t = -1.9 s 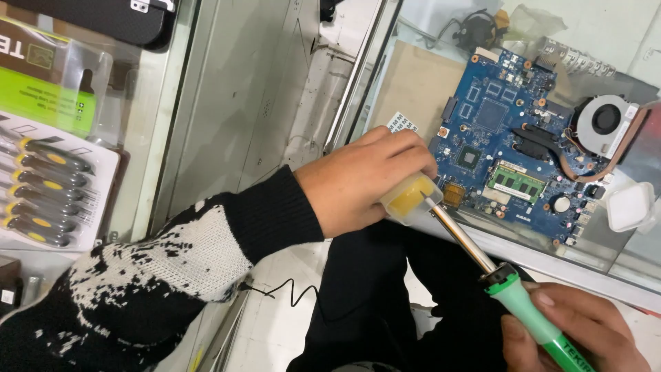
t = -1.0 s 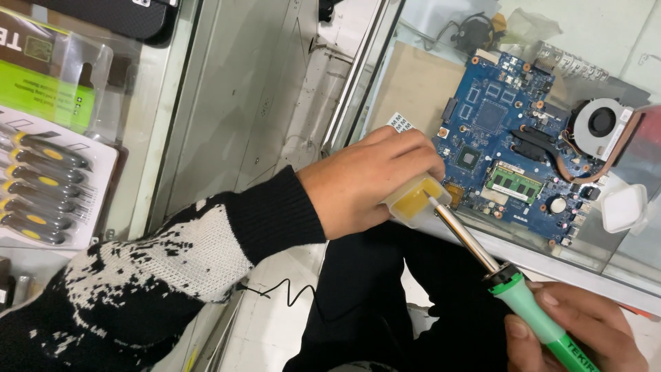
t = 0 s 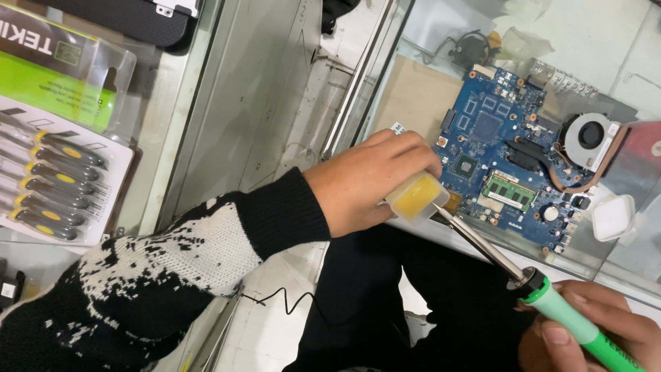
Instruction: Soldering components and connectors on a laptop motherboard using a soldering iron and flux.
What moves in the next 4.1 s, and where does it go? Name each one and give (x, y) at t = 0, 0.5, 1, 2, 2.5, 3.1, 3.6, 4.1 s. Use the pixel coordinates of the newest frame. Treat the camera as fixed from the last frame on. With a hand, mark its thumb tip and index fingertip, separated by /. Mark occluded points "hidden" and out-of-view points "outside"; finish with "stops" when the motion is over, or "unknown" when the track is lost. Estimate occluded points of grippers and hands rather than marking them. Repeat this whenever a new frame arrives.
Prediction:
green-handled soldering iron: (536, 290) (608, 284) (558, 293) (550, 290) (560, 313) (561, 316) (563, 319) (561, 310)
square tub of yellow flux: (417, 196) (406, 149) (411, 141) stops
left hand: (398, 206)/(434, 182) (392, 173)/(420, 120) (447, 216)/(460, 206) (446, 211)/(445, 192) (439, 215)/(442, 192) (441, 218)/(442, 194) (440, 217)/(441, 194) (441, 210)/(442, 192)
right hand: (546, 324)/(574, 294) (590, 299)/(638, 301) (564, 318)/(586, 297) (563, 284)/(557, 284) (588, 310)/(564, 326) (588, 315)/(573, 328) (596, 316)/(578, 324) (584, 306)/(571, 327)

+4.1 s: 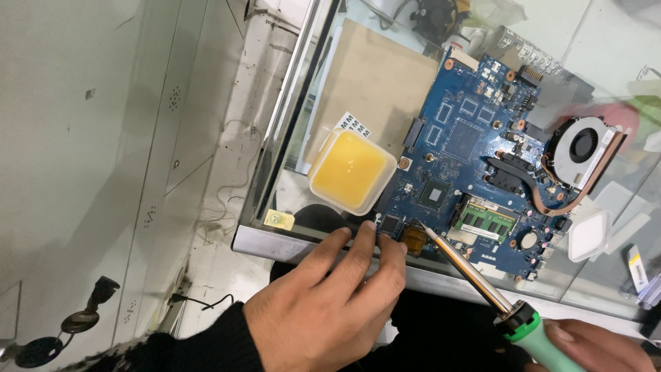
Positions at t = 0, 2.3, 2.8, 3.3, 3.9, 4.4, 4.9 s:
green-handled soldering iron: (516, 318) hidden hidden hidden (569, 336) (600, 365) outside
left hand: (394, 284)/(395, 252) (390, 289)/(391, 254) (389, 289)/(390, 257) (413, 276)/(413, 286) (434, 333)/(424, 332) (390, 328)/(414, 325) (351, 297)/(380, 281)

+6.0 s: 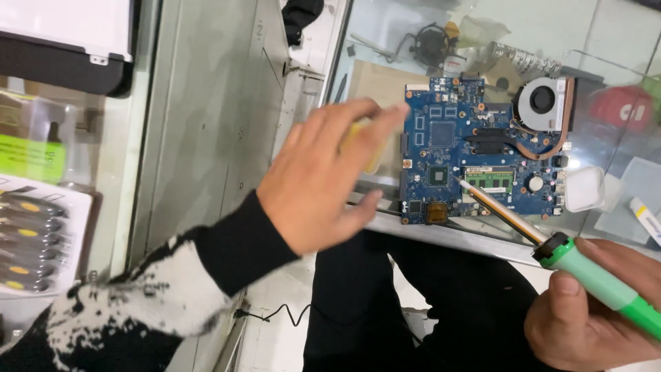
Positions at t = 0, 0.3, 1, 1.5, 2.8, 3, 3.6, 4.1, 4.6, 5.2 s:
green-handled soldering iron: (559, 254) (506, 207) (460, 181) (456, 182) (459, 176) (465, 173) (496, 181) (544, 254) (541, 241) (536, 240)
square tub of yellow flux: (366, 145) (360, 149) (360, 155) (361, 159) (363, 161) (363, 162) (364, 157) (359, 149) stops
left hand: (378, 192)/(395, 114) (348, 178)/(366, 105) (336, 170)/(351, 133) (337, 171)/(352, 132) (325, 157)/(352, 135) (321, 156)/(351, 138) (325, 158)/(352, 133) (385, 216)/(402, 204) (377, 226)/(409, 206) (375, 230)/(406, 207)
right hand: (565, 266)/(585, 241) (493, 211)/(510, 192) (442, 183)/(459, 165) (442, 183)/(459, 166) (447, 178)/(460, 163) (453, 178)/(464, 160) (498, 190)/(505, 172) (547, 264)/(570, 247) (554, 245)/(566, 235) (552, 246)/(562, 235)

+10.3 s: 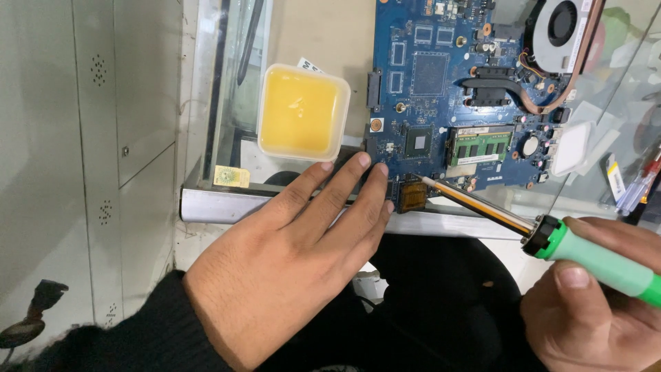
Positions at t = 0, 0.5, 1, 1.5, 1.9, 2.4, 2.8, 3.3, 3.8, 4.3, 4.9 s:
green-handled soldering iron: (546, 238) (585, 234) outside outside outside outside (590, 307) (570, 323) (563, 317) stops
square tub of yellow flux: (303, 113) (303, 113) (303, 113) (303, 113) (303, 113) (337, 93) (383, 129) (398, 162) (403, 169) (404, 172) (406, 174)
left hand: (338, 242)/(383, 204) (336, 243)/(392, 204) (356, 260)/(428, 225) (358, 262)/(426, 233) (319, 201)/(371, 22) (316, 168)/(309, 52) (320, 188)/(359, 103) (332, 209)/(392, 154) (333, 211)/(393, 162) (334, 211)/(395, 168) (336, 215)/(390, 173)
right hand: (579, 252)/(579, 227) (600, 264)/(618, 229) outside outside outside outside (617, 361)/(644, 317) outside/(618, 330) (577, 363)/(612, 323) (580, 368)/(611, 323) (577, 363)/(605, 321)

